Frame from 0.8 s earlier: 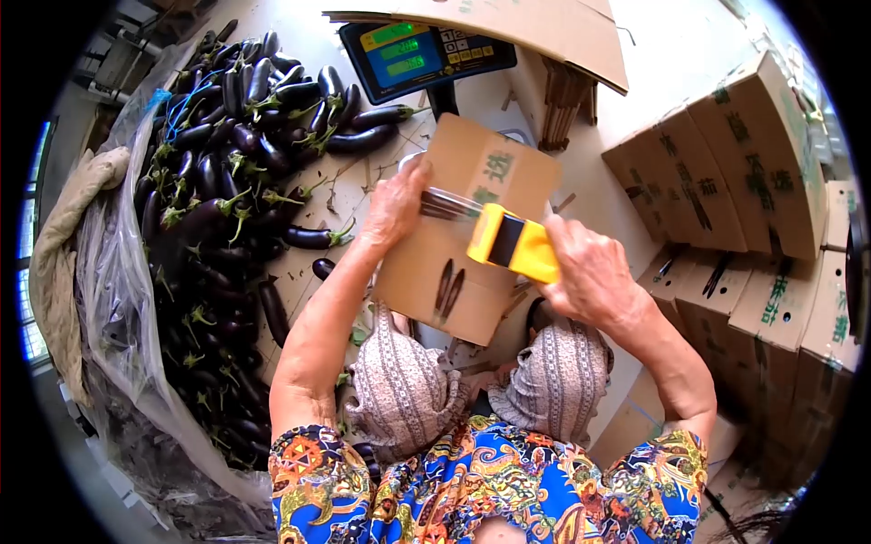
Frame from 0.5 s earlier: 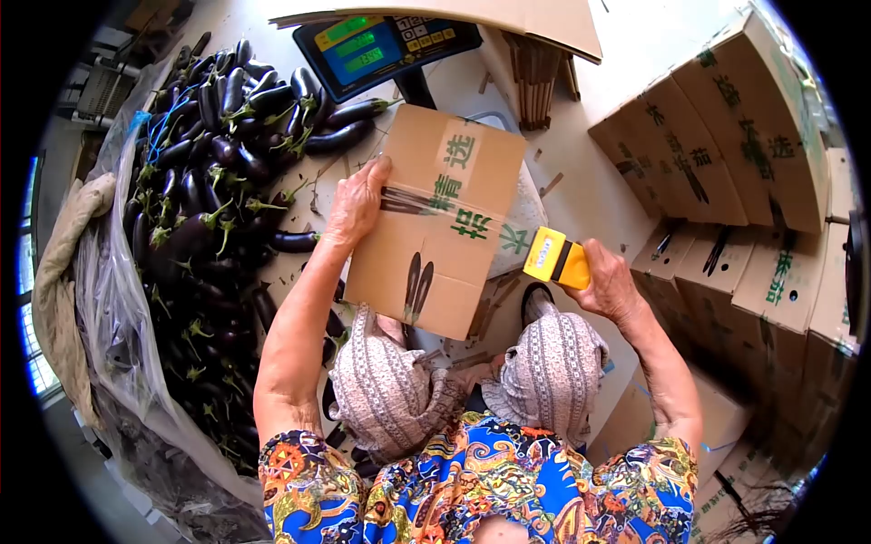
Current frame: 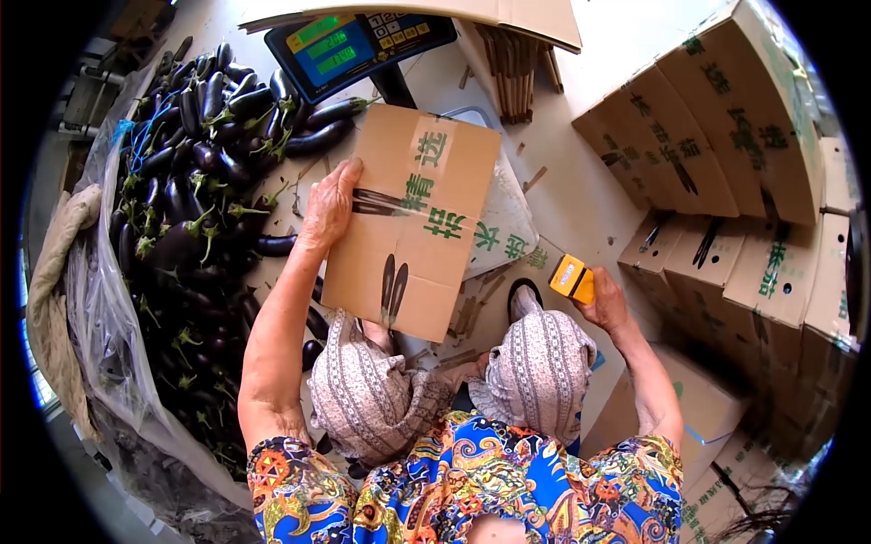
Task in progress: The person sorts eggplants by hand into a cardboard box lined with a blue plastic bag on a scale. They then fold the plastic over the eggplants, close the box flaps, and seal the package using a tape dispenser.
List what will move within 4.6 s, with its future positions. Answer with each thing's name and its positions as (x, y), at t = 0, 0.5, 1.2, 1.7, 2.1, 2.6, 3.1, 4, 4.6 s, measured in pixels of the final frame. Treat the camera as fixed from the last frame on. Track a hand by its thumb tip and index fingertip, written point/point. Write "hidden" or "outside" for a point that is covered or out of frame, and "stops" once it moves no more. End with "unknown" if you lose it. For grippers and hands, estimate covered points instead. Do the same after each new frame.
brown cardboard box with green print: (411, 222) (419, 219) (509, 249) (451, 274) (438, 216) (464, 208) stops
yellow tape dispenser with tape roll: (573, 280) (503, 229) (599, 205) (504, 239) (555, 225) (575, 262) (519, 234) (429, 240) (429, 245)
left hand: (354, 161)/(358, 159) (359, 163)/(361, 149) (494, 273)/(515, 218) (378, 269)/(408, 282) (323, 196)/(324, 192) (355, 165)/(346, 149) (353, 190)/(355, 160) (387, 220)/(401, 217) (382, 233)/(397, 232)
right hand: (573, 294)/(588, 273) (513, 248)/(516, 225) (603, 188)/(594, 183) (498, 230)/(498, 207) (576, 235)/(546, 197) (596, 276)/(569, 233) (513, 279)/(535, 214) (454, 273)/(445, 206) (435, 284)/(436, 218)

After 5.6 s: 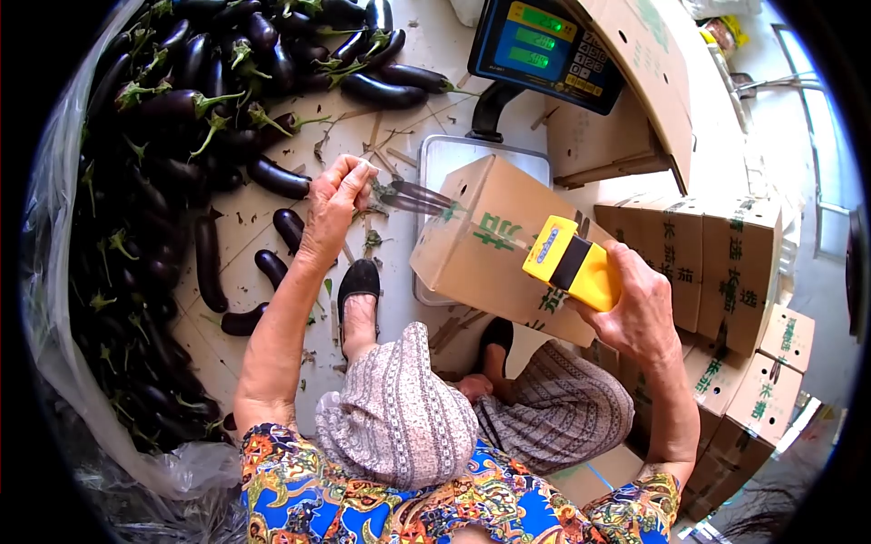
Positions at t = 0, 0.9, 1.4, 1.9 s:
brown cardboard box with green print: (506, 248) (504, 255) (503, 254) (532, 262)
yellow tape dispenser with tape roll: (573, 265) (555, 257) (566, 261) (559, 258)
left hand: (365, 164)/(375, 175) (437, 205)/(430, 199) (445, 175)/(442, 167) (529, 194)/(526, 143)
right hand: (578, 301)/(606, 247) (559, 282)/(580, 237) (568, 287)/(586, 242) (572, 286)/(594, 241)

